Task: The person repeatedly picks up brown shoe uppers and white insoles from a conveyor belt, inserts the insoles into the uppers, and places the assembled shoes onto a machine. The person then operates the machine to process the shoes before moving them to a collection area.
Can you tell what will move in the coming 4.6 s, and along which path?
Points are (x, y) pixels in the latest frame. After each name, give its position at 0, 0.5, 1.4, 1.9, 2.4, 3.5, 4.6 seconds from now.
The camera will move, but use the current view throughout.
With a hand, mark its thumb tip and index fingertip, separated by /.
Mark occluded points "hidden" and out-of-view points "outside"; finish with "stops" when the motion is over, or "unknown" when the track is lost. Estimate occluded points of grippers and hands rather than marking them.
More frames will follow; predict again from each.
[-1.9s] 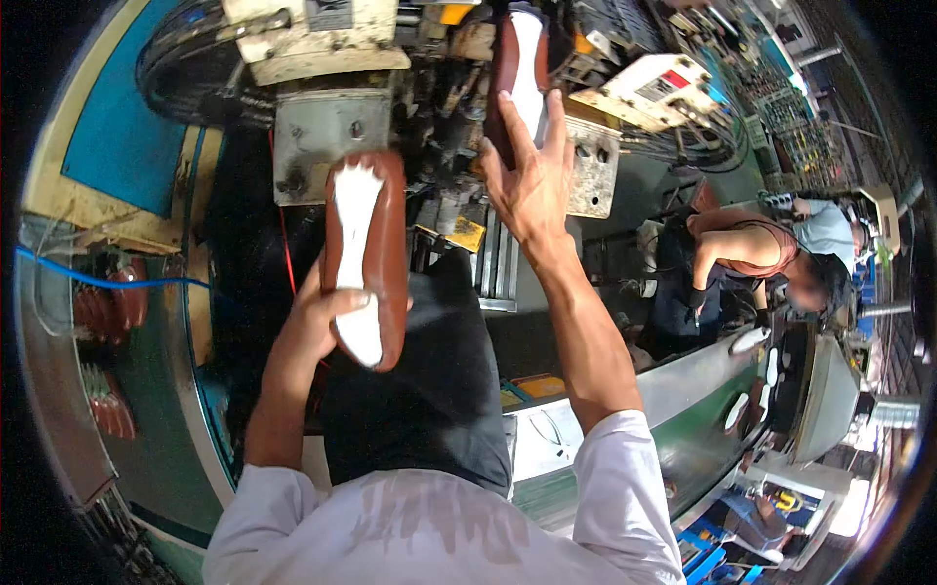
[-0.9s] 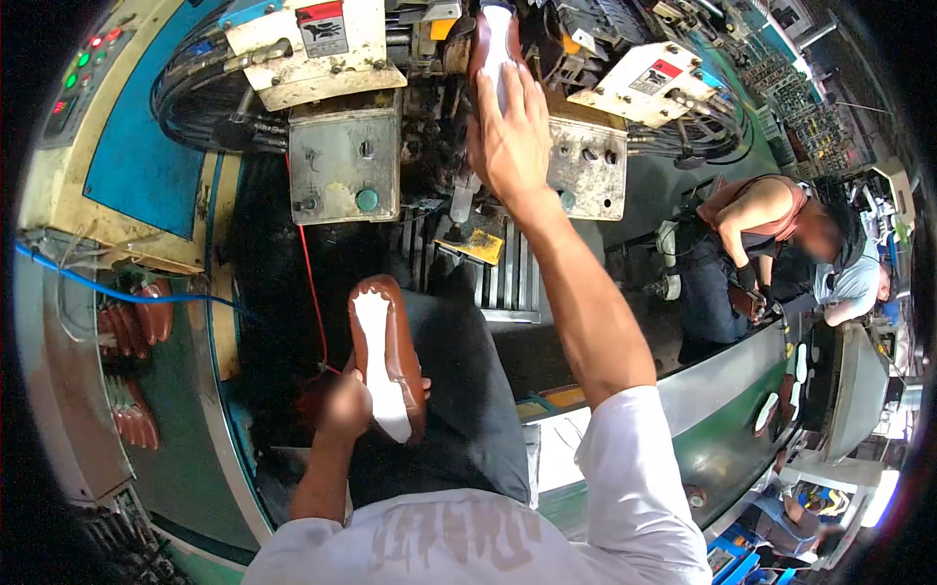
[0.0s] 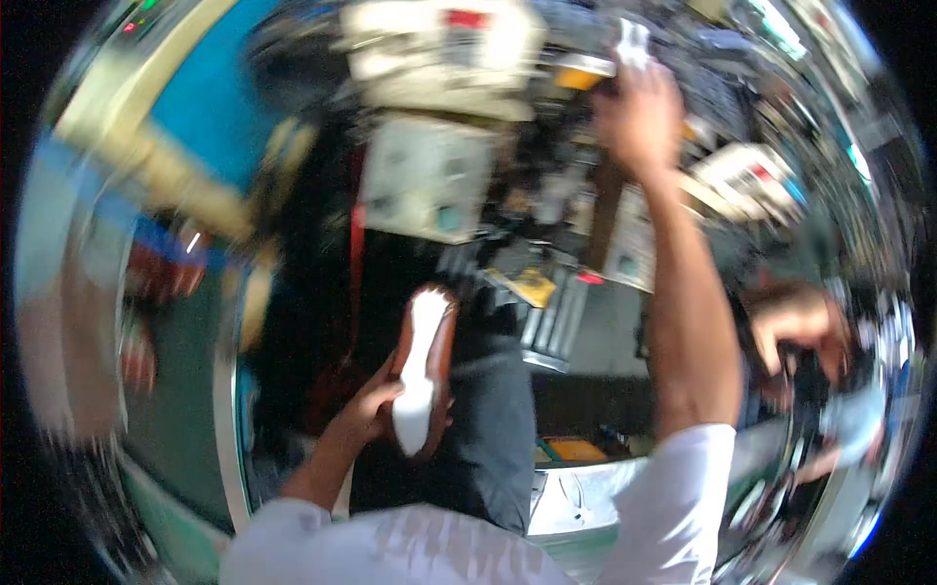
brown shoe with white insole: (423, 371) (172, 350) (141, 353) (149, 356) stops
brown shoe with white insole: (632, 61) (648, 96) (648, 96) (648, 96) (648, 96) (648, 96) (589, 164)
left hand: (404, 387)/(429, 361) (211, 363)/(180, 342) (167, 357)/(163, 333) (213, 360)/(202, 344) (329, 370)/(335, 354) (468, 365)/(469, 355) (607, 137)/(609, 149)
right hand: (611, 97)/(617, 51) (581, 400)/(582, 395) (592, 359)/(589, 357) (602, 395)/(604, 401) (504, 341)/(516, 319) (515, 347)/(527, 329) (501, 350)/(516, 335)

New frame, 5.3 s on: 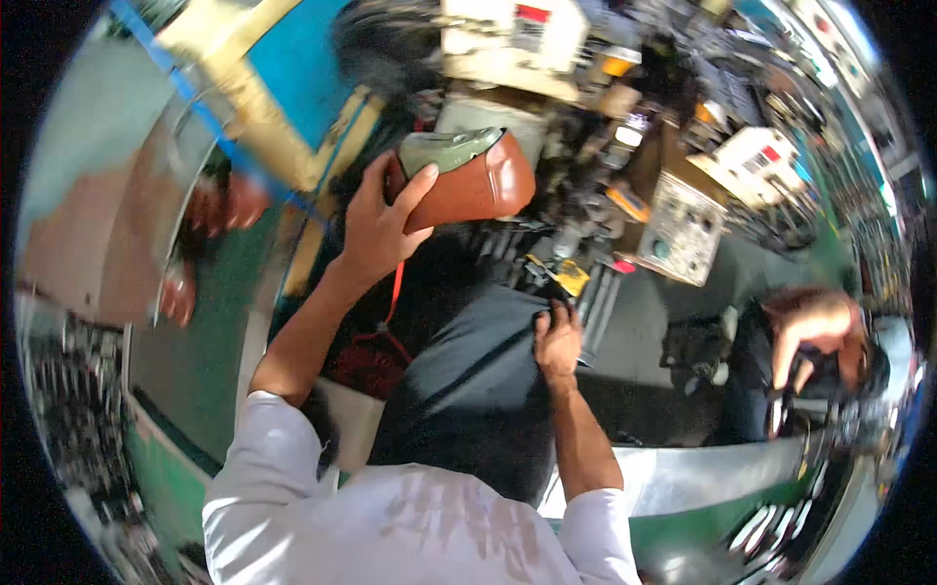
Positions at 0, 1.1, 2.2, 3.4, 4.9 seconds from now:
brown shoe with white insole: (461, 178) (195, 283) hidden hidden (199, 296)
brown shoe with white insole: hidden hidden outside (583, 568) (533, 403)
left hand: (430, 220)/(437, 169) (211, 309)/(208, 287) (506, 361)/(518, 359) (492, 301)/(496, 306) (512, 423)/(547, 350)
right hand: (544, 317)/(557, 303) (561, 322)/(576, 305) outside (573, 562)/(566, 573) (520, 402)/(576, 374)

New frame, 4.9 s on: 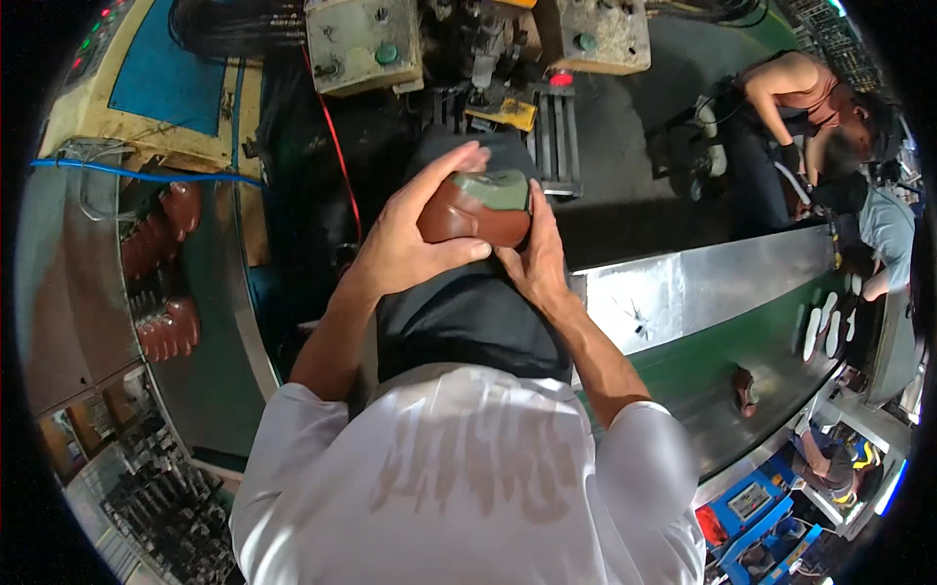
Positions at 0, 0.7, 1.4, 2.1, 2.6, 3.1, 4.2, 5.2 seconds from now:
brown shoe with white insole: (477, 209) (469, 183) outside outside outside outside outside outside
left hand: (477, 251)/(473, 151) (435, 148)/(432, 113) (476, 166)/(473, 145) (461, 160)/(461, 144) (449, 162)/(448, 146) (453, 166)/(455, 150) (437, 161)/(439, 148) (443, 157)/(438, 140)
right hand: (499, 240)/(540, 181) (490, 235)/(514, 160) (529, 10)/outside outside outside outside (466, 162)/(477, 140) (472, 160)/(481, 143)

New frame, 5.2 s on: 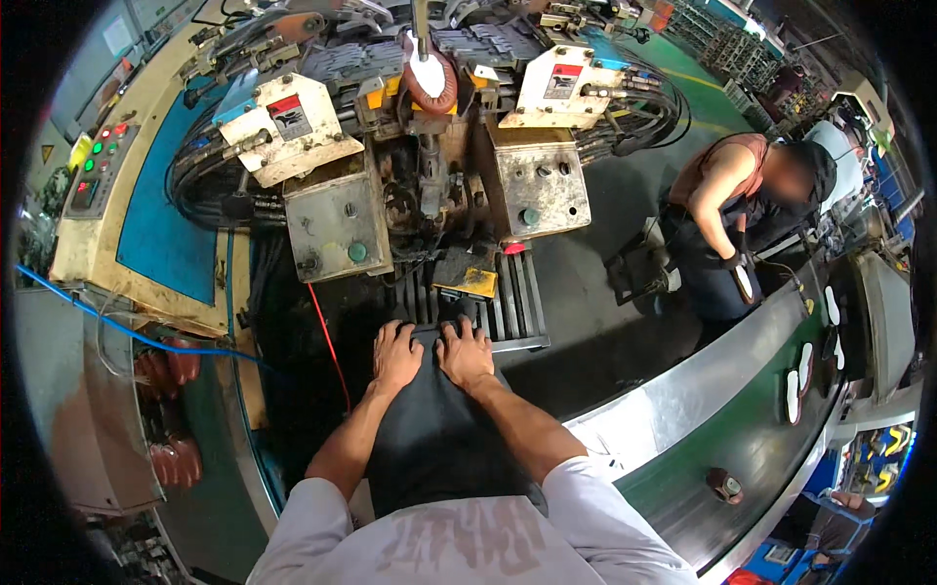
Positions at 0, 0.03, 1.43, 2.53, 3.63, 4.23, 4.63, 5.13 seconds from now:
brown shoe with white insole: (429, 79) (429, 79) (429, 79) (429, 79) (201, 422) (192, 422) (196, 448) (196, 448)
left hand: (415, 343)/(410, 327) (415, 343)/(409, 327) (406, 336)/(403, 323) (379, 153)/(381, 158) (226, 439)/(197, 422) (213, 457)/(201, 426) (286, 396)/(285, 385) (533, 437)/(540, 432)
right hand: (440, 346)/(447, 327) (440, 346)/(447, 328) (437, 342)/(444, 325) (444, 348)/(452, 324) (459, 338)/(463, 316) (450, 339)/(454, 318) (461, 345)/(464, 320) (647, 515)/(653, 513)

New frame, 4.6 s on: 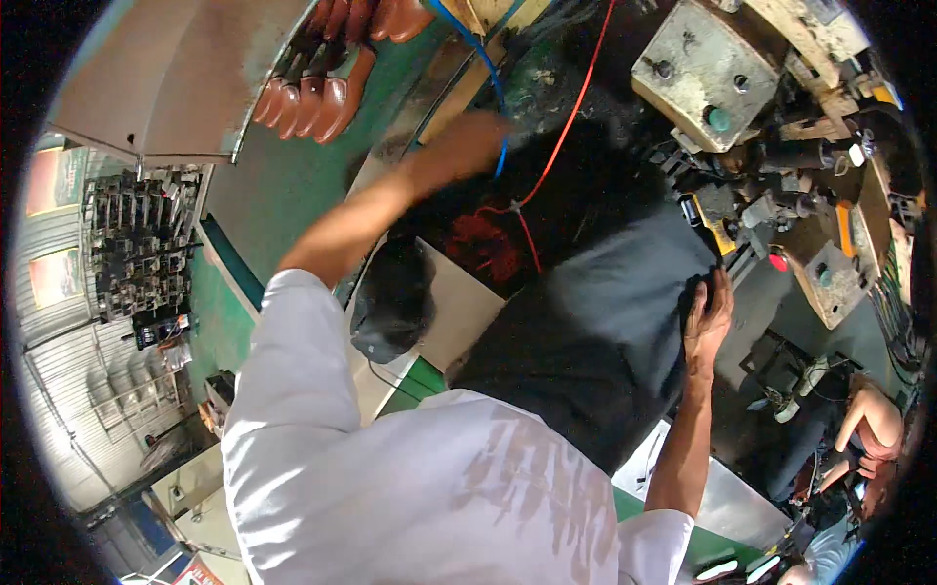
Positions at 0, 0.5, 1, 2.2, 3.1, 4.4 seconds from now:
brown shoe with white insole: (630, 565) (630, 565) (630, 565) (694, 473) (690, 382) (890, 230)
left hand: (493, 145)/(500, 134) (650, 411)/(656, 411) (647, 404)/(656, 400) (752, 440)/(771, 428) (670, 412)/(731, 387) (702, 238)/(710, 219)
right hand: (702, 287)/(720, 272) (581, 514)/(584, 517) (587, 547)/(601, 556) (693, 490)/(691, 433) (640, 368)/(712, 362) (834, 289)/(877, 249)

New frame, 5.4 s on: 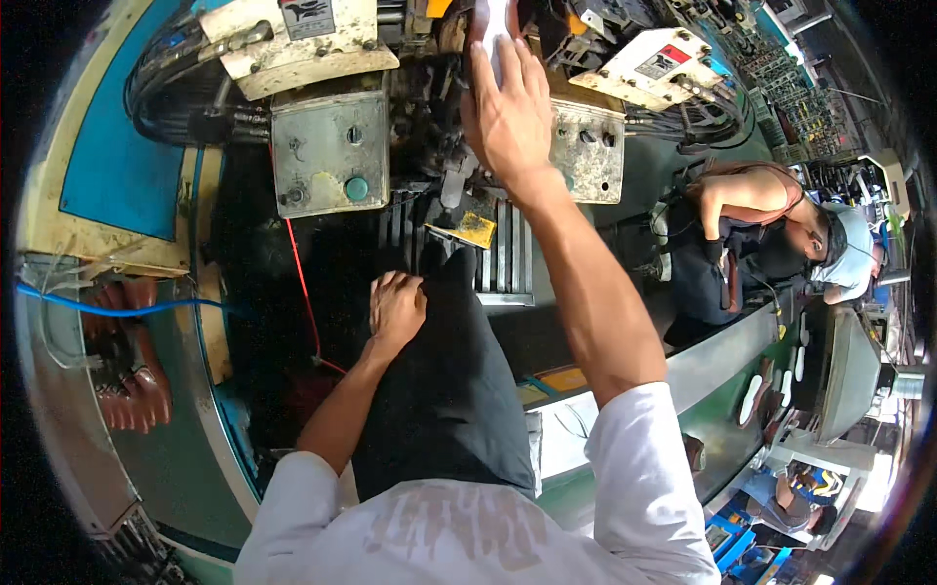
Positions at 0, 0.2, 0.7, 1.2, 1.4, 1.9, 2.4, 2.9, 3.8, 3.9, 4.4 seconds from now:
brown shoe with white insole: (495, 37) (487, 12) outside (500, 1) (500, 1) (500, 1) (500, 1) (500, 1) hidden hidden hidden
brown shoe with white insole: (693, 452) (693, 452) (693, 452) (693, 452) (693, 452) (693, 452) (688, 468) (637, 484) (486, 429) (466, 433) (464, 405)
left hand: (417, 291)/(418, 280) (417, 292)/(418, 282) (417, 298)/(419, 286) (403, 283)/(407, 273) (402, 275)/(406, 265) (383, 243)/(383, 231) (305, 278)/(315, 273) (374, 286)/(381, 281) (486, 352)/(492, 331) (455, 357)/(461, 337) (430, 416)/(449, 399)
right hand: (472, 91)/(481, 43) (478, 34)/outside (471, 11)/outside (520, 265)/(536, 232) (569, 450)/(587, 439) (633, 492)/(648, 498) (666, 460)/(690, 449) (633, 470)/(642, 478) (492, 441)/(485, 401) (468, 445)/(480, 400) (478, 420)/(498, 351)

